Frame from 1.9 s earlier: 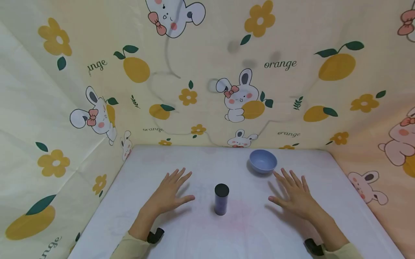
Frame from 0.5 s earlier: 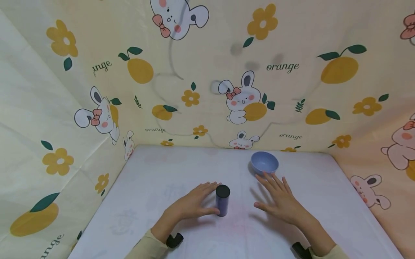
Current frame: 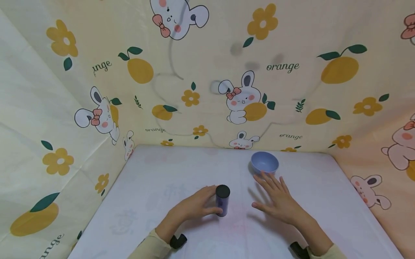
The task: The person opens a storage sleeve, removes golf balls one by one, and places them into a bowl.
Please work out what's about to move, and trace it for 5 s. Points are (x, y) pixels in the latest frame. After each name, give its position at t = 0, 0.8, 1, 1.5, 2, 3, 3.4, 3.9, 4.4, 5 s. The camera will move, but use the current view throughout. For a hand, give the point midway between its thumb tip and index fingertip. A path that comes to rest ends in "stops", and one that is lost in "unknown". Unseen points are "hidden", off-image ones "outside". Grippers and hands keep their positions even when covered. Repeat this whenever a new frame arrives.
black round cap: (223, 191) (223, 191) (222, 190) (227, 192) (230, 193) (234, 199) (236, 204) (237, 209) (236, 202) (237, 206)
blue golf ball: hidden hidden hidden (222, 198) (223, 196) (227, 200) (228, 204) (230, 208) (228, 202) (228, 206)
left hand: (226, 199) (229, 199) (227, 200) (225, 200) (225, 200) (226, 202) (228, 206) stops
right hand: (257, 190) (248, 193) (247, 193) (244, 195) (241, 195) (237, 200) (239, 205) (240, 209) (237, 203) (240, 208)

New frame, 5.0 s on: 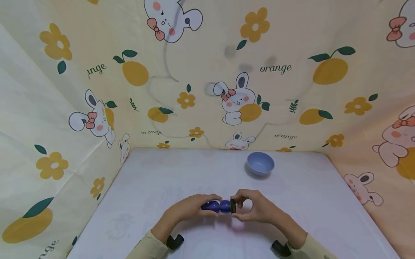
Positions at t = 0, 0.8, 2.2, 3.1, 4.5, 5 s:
clear plastic tube: (217, 206) (217, 205) hidden (215, 197) (213, 193) (213, 193)
black round cap: (233, 206) (233, 205) (234, 202) (239, 195) (238, 218) (241, 224)
blue golf ball: (225, 206) (225, 205) hidden (223, 196) (221, 192) (221, 192)
blue golf ball: (214, 206) (214, 204) hidden (211, 198) (210, 193) (210, 194)
blue golf ball: (205, 206) (205, 205) hidden (203, 199) (201, 196) (201, 195)
right hand: (236, 208) (237, 208) (238, 205) (242, 196) (242, 218) (245, 225)

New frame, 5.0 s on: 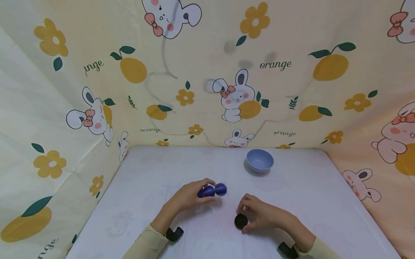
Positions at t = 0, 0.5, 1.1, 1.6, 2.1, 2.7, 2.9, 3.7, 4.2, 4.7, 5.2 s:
blue golf ball: (220, 189) (222, 191) (223, 193) (223, 191) (221, 188) (222, 187) (226, 187) (238, 183) (256, 173) (264, 166) (258, 164)
blue golf ball: (209, 191) (210, 192) (212, 193) (211, 191) (210, 188) (210, 186) (215, 186) (217, 185) stops
right hand: (244, 222) (241, 204) (233, 192) (233, 189) (232, 187) (231, 185) (231, 185) (241, 182) (258, 172) (267, 165) (268, 163)

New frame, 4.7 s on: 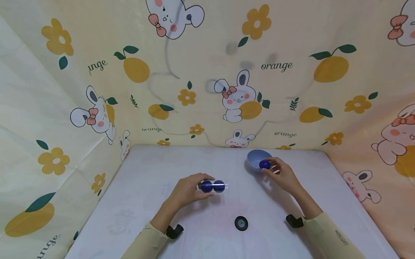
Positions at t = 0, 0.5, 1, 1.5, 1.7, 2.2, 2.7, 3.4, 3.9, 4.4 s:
blue golf ball: (219, 186) (219, 187) (218, 186) (218, 186) (218, 187) (220, 187) (220, 188) (220, 188) (226, 186) (230, 185)
blue golf ball: (207, 186) (206, 187) (206, 187) (206, 187) (206, 187) (207, 187) (208, 188) (208, 188) (215, 187) (216, 185)
right hand: (267, 165) (269, 163) (267, 165) (263, 167) (259, 169) (247, 177) (235, 184) stops

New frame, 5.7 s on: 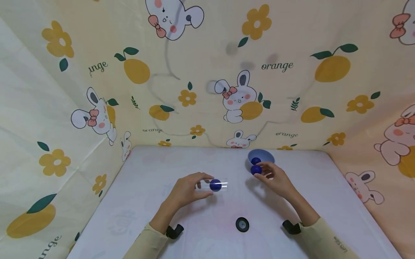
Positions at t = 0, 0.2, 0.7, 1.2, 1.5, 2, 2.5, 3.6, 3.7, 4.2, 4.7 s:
blue golf ball: (256, 170) (260, 166) (264, 164) stops
blue golf ball: (215, 185) (216, 185) (215, 186) (214, 185) (215, 185) (216, 185) (217, 186) (219, 189) (219, 189) (219, 189) (224, 189)
right hand: (259, 170) (264, 168) (268, 163) (269, 163) (263, 169) (249, 179) (242, 183) (235, 187) (235, 187) stops

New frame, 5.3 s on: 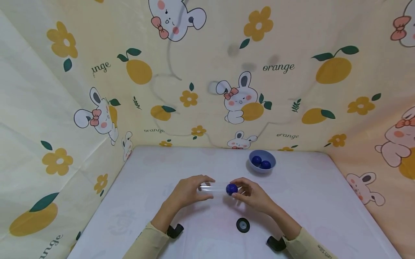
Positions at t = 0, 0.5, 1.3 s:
blue golf ball: (231, 189) (250, 175) (262, 164)
right hand: (235, 189) (253, 175) (265, 163)

